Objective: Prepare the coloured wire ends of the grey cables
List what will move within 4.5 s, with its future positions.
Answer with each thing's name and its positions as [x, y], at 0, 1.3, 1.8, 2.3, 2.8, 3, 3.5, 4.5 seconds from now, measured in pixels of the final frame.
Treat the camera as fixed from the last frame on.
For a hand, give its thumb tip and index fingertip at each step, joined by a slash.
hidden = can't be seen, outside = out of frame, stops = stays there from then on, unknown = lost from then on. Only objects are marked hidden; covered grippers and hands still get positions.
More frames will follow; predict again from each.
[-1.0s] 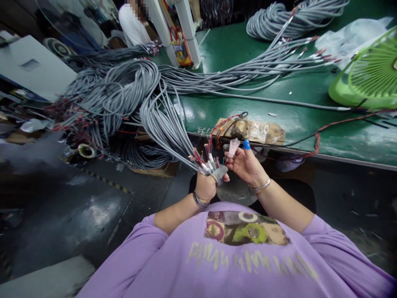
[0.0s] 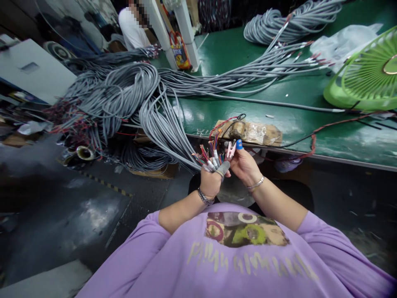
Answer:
bundle of grey cables with coloured wire ends: [168, 132] [161, 146] [159, 149] [166, 141] [164, 136] stops
left hand: [229, 162]/[225, 170] [219, 185]/[219, 182] [219, 181]/[216, 182] [230, 181]/[222, 183] [218, 169]/[215, 172] [221, 171]/[217, 174] stops
right hand: [238, 137]/[230, 147] [234, 178]/[236, 177] [224, 182]/[222, 182] [225, 174]/[229, 174] [220, 173]/[226, 175] [220, 173]/[224, 172] [221, 170]/[226, 174] [222, 173]/[222, 168]

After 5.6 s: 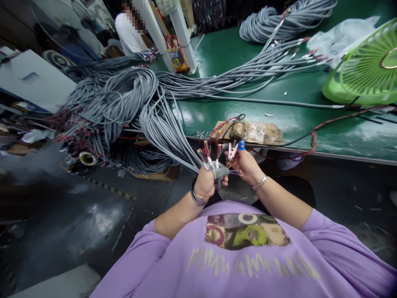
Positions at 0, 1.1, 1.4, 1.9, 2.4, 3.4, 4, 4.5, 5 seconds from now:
right hand: [242, 140]/[230, 153] [237, 142]/[229, 150] [236, 139]/[227, 151] [238, 139]/[229, 150] [237, 141]/[229, 151] [242, 138]/[230, 150] [240, 137]/[229, 149] [238, 137]/[230, 148] [238, 154]/[228, 165]

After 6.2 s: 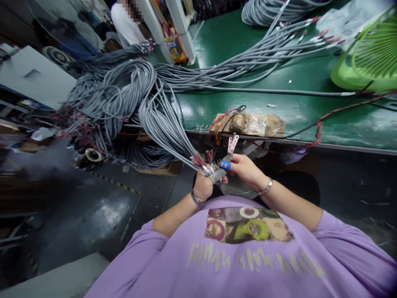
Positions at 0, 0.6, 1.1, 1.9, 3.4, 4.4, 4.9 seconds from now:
left hand: [225, 171]/[223, 175] [220, 165]/[219, 168] [219, 163]/[217, 166] [230, 160]/[227, 165] [228, 161]/[225, 166] [228, 158]/[223, 163] [224, 155]/[221, 161]
right hand: [221, 165]/[225, 168] [220, 162]/[221, 164] [224, 160]/[226, 163] [237, 132]/[229, 143] [244, 131]/[229, 144] [235, 138]/[231, 144] [239, 141]/[228, 151]

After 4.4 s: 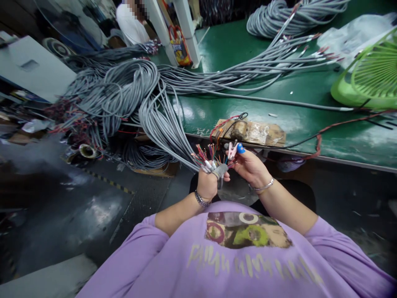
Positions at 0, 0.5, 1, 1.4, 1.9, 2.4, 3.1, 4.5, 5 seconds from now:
left hand: [228, 165]/[223, 169] [225, 162]/[221, 167] [233, 174]/[227, 178] [228, 170]/[225, 177] [227, 170]/[224, 177] [230, 165]/[226, 172] [233, 164]/[227, 172] [226, 171]/[222, 177] [224, 166]/[221, 171]
right hand: [236, 145]/[232, 151] [240, 148]/[228, 157] [225, 168]/[226, 169] [224, 165]/[228, 169] [223, 165]/[227, 168] [243, 140]/[232, 151] [240, 136]/[228, 149] [227, 171]/[227, 170] [243, 148]/[237, 159]

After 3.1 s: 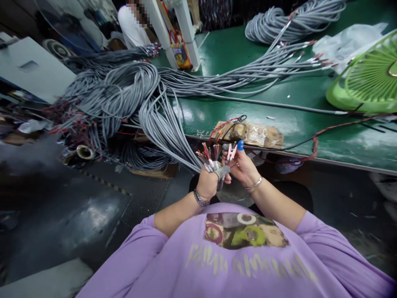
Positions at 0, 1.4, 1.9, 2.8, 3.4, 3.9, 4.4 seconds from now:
left hand: [232, 165]/[226, 173] [225, 172]/[221, 178] [224, 167]/[221, 173] [228, 166]/[223, 173] [226, 170]/[221, 175] [230, 168]/[224, 174] [231, 167]/[226, 173]
right hand: [239, 138]/[227, 151] [227, 172]/[226, 171] [242, 149]/[236, 161] [241, 141]/[225, 150] [245, 143]/[228, 155] [238, 143]/[229, 154] [239, 140]/[226, 152]

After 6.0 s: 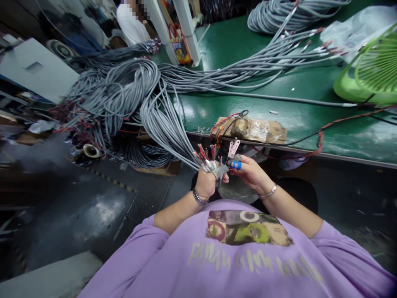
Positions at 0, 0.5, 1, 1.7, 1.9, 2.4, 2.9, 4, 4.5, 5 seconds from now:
left hand: [229, 166]/[224, 172] [231, 162]/[226, 168] [230, 165]/[225, 171] [229, 171]/[227, 178] [232, 175]/[228, 181] [228, 170]/[224, 176] [227, 167]/[224, 173] [227, 168]/[223, 175] [222, 164]/[220, 170] [226, 161]/[223, 167]
right hand: [232, 164]/[232, 164] [239, 136]/[230, 146] [245, 139]/[231, 150] [230, 171]/[231, 170] [228, 173]/[230, 170] [226, 168]/[229, 168] [243, 141]/[234, 153] [235, 163]/[231, 166] [235, 160]/[233, 163] [241, 140]/[237, 151]

